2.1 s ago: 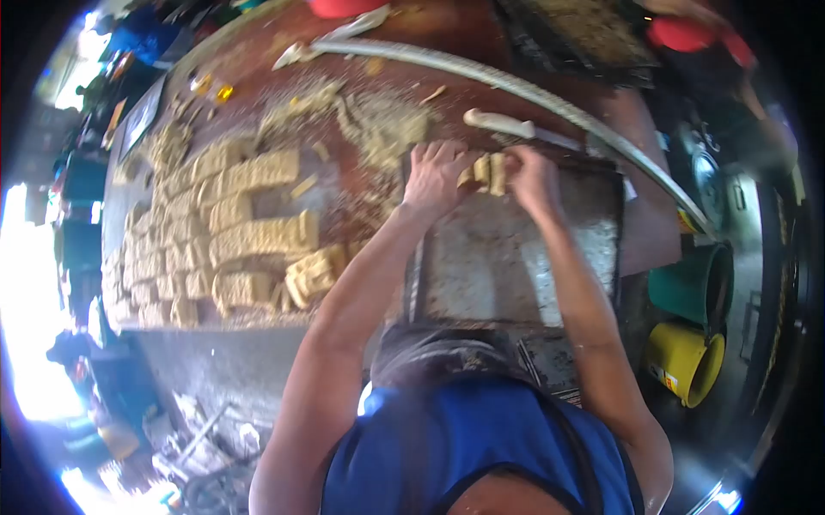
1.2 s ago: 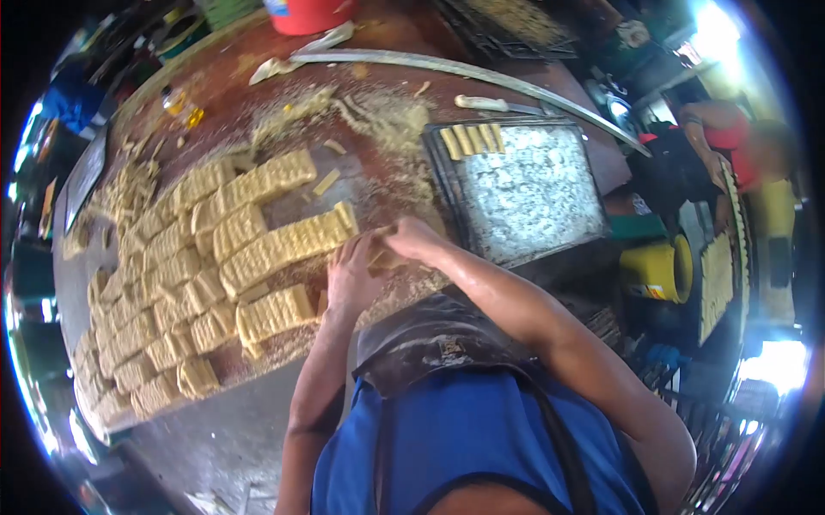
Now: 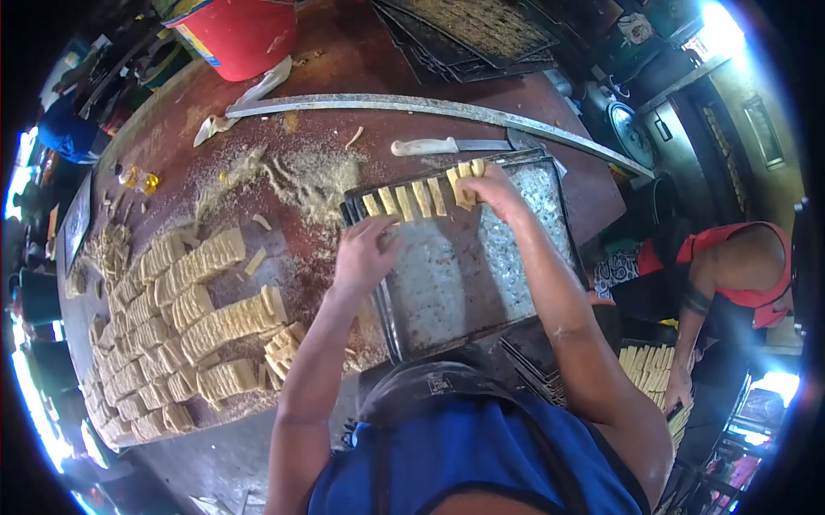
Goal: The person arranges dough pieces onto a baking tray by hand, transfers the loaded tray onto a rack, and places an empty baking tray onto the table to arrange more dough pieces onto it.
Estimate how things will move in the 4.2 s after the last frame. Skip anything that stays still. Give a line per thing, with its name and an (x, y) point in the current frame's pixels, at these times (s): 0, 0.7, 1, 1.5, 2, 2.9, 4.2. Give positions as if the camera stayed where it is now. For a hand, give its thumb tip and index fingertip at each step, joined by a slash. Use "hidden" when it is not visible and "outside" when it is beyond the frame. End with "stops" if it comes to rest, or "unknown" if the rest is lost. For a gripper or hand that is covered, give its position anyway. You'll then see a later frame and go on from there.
bunch of dough pieces: (467, 180) (483, 179) (483, 180) (494, 174) (512, 183) (522, 181) (485, 184)
left hand: (400, 239)/(395, 220) (461, 207)/(463, 184) (465, 209)/(466, 188) (485, 207)/(485, 183) (496, 207)/(498, 186) (518, 198)/(519, 172) (285, 367)/(264, 347)
right hand: (456, 182)/(456, 175) (481, 184)/(487, 169) (487, 179)/(490, 164) (502, 175)/(506, 162) (518, 180)/(521, 172) (529, 175)/(530, 165) (291, 342)/(294, 327)

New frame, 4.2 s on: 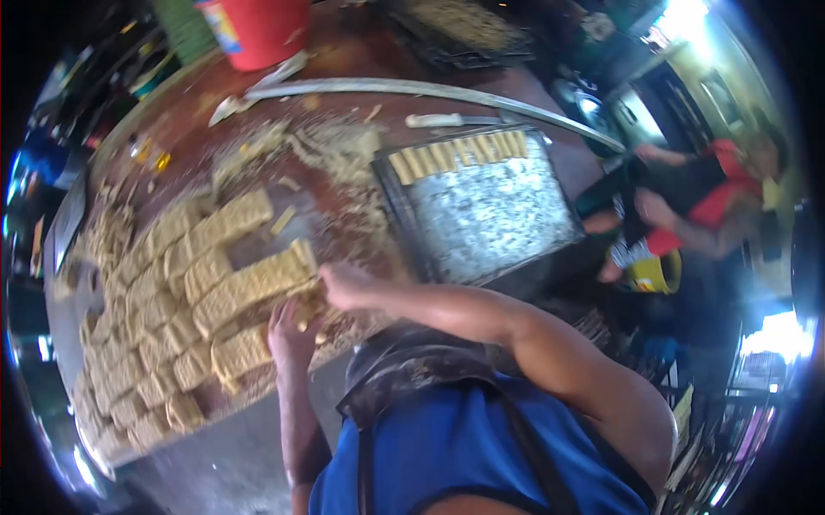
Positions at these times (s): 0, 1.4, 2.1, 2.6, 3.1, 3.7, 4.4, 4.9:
bunch of dough pieces: (313, 299) (533, 141) stops
bunch of dough pieces: hidden hidden hidden hidden hidden (316, 310) (346, 268) (433, 186)
left hand: (320, 319)/(298, 297) (448, 196)/(444, 184) (346, 233)/(340, 218) (383, 227)/(375, 214) (342, 250)/(333, 240) (324, 338)/(294, 297) (354, 315)/(310, 293) (412, 232)/(404, 212)
right hand: (324, 296)/(324, 283) (534, 139)/(537, 132) (544, 163)/(543, 160) (531, 150)/(533, 142) (417, 202)/(417, 196) (314, 291)/(329, 281) (335, 278)/(334, 271) (428, 192)/(434, 183)

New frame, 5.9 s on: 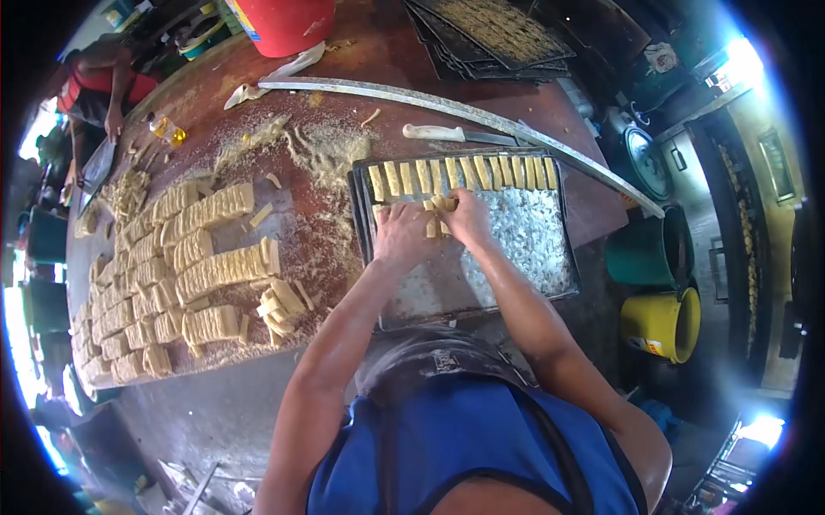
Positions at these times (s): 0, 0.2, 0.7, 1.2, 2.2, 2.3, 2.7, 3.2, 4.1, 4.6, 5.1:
bunch of dough pieces: (438, 212) (446, 211) (461, 215) (473, 211) (426, 217) stops
bunch of dough pieces: hidden hidden hidden hidden (276, 286) (277, 282) (470, 217) (496, 202) (500, 202) (506, 202) (527, 204)
left hand: (436, 242)/(431, 215) (437, 237)/(432, 211) (452, 235)/(449, 210) (460, 232)/(458, 205) (278, 312)/(263, 298) (276, 311)/(260, 295) (314, 261)/(302, 242) (484, 215)/(479, 196) (487, 199)/(488, 190) (478, 233)/(474, 212) (516, 226)/(518, 207)
right hand: (436, 209)/(450, 197) (445, 206)/(455, 200) (468, 201)/(472, 204) (475, 208)/(479, 197) (270, 296)/(288, 281) (272, 295)/(291, 275) (468, 228)/(464, 220) (501, 207)/(505, 203) (497, 207)/(513, 197) (510, 203)/(518, 199) (532, 203)/(538, 199)

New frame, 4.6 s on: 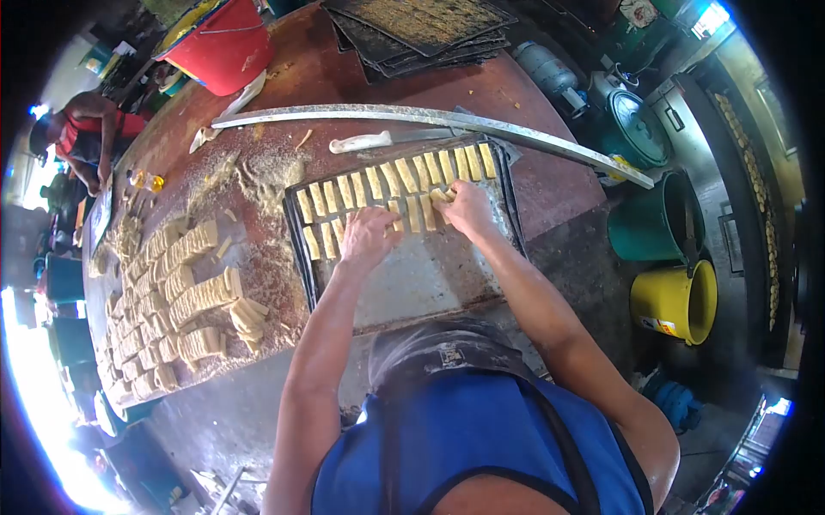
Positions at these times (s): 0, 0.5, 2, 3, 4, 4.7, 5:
bunch of dough pieces: (441, 201) (464, 200) (424, 211) stops
bunch of dough pieces: hidden hidden hidden (461, 196) (481, 199) stops
left hand: (404, 240)/(397, 220) (444, 228)/(445, 206) (216, 320)/(212, 314) (233, 311)/(232, 309) (300, 286)/(305, 272) (300, 305)/(292, 282) (235, 323)/(231, 316)
right hand: (439, 203)/(450, 196) (466, 197)/(477, 191) (311, 244)/(315, 239) (445, 209)/(460, 194) (355, 253)/(369, 256) (328, 274)/(334, 263) (257, 305)/(272, 291)

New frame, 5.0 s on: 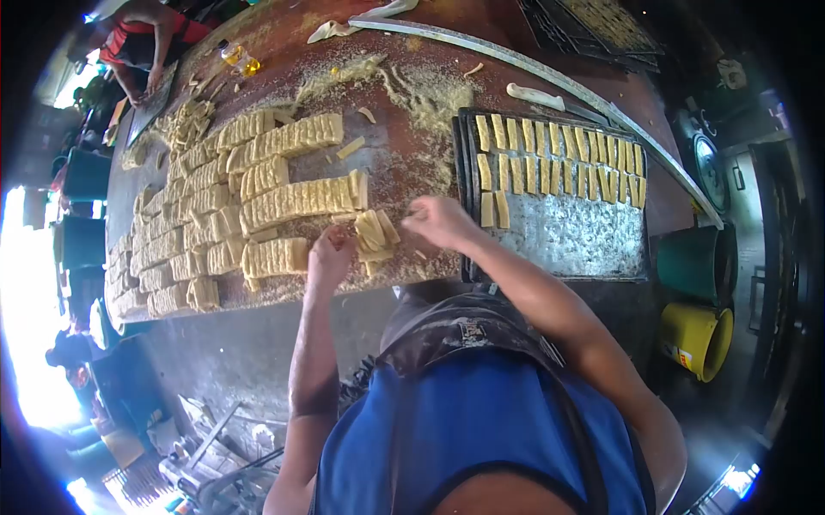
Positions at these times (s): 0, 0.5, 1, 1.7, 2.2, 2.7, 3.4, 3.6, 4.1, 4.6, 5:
bunch of dough pieces: hidden (364, 218) (470, 195) (537, 212) stops
bunch of dough pieces: hidden hidden hidden hidden hidden hidden (360, 221) (372, 212) (569, 204) (580, 219) (583, 229)
left hand: (354, 238)/(344, 229) (362, 239)/(351, 218) (352, 236)/(344, 225) (522, 238)/(523, 214) (535, 240)/(537, 213) (544, 230)/(541, 204) (366, 244)/(356, 225) (363, 238)/(352, 220) (527, 216)/(525, 194) (574, 235)/(573, 212) (576, 239)/(580, 214)
right hand: (404, 222)/(417, 211) (360, 228)/(373, 205) (465, 205)/(460, 193) (538, 210)/(548, 203) (552, 210)/(561, 204) (567, 196)/(570, 198) (370, 229)/(378, 218) (371, 225)/(381, 219) (563, 219)/(569, 216) (589, 230)/(593, 210) (587, 236)/(592, 215)

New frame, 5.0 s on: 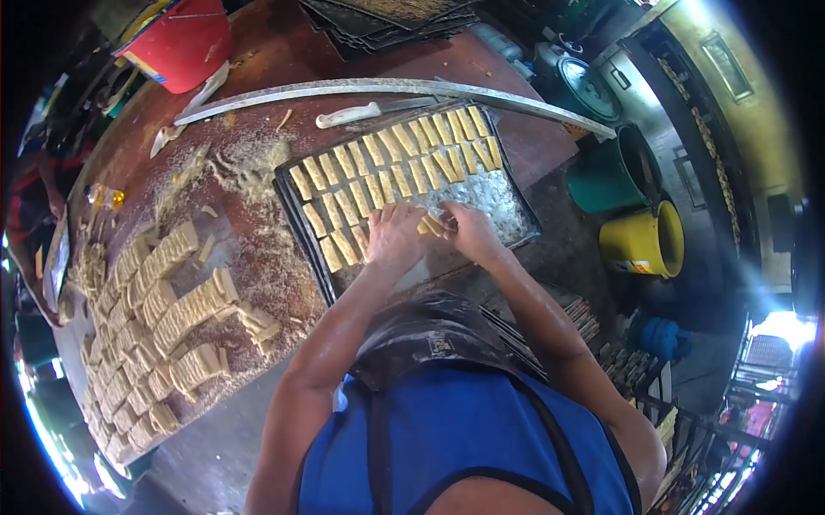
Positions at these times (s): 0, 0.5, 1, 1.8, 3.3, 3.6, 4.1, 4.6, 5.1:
bunch of dough pieces: hidden hidden hidden (250, 321) (469, 198) (459, 201) stops
bunch of dough pieces: hidden hidden hidden hidden (252, 328) (252, 328) (251, 322) (230, 331) (462, 175)
left hand: (429, 239)/(422, 212) (442, 233)/(430, 207) (302, 302)/(288, 294) (220, 349)/(215, 340) (470, 219)/(460, 200) (297, 258)/(280, 248) (239, 346)/(226, 341) (203, 347)/(200, 339) (405, 216)/(396, 203)
right hand: (442, 229)/(439, 206) (453, 211)/(451, 200) (444, 203)/(445, 192) (247, 321)/(248, 307) (472, 188)/(471, 184) (378, 206)/(377, 197) (255, 306)/(256, 303) (240, 337)/(239, 336) (448, 192)/(458, 184)

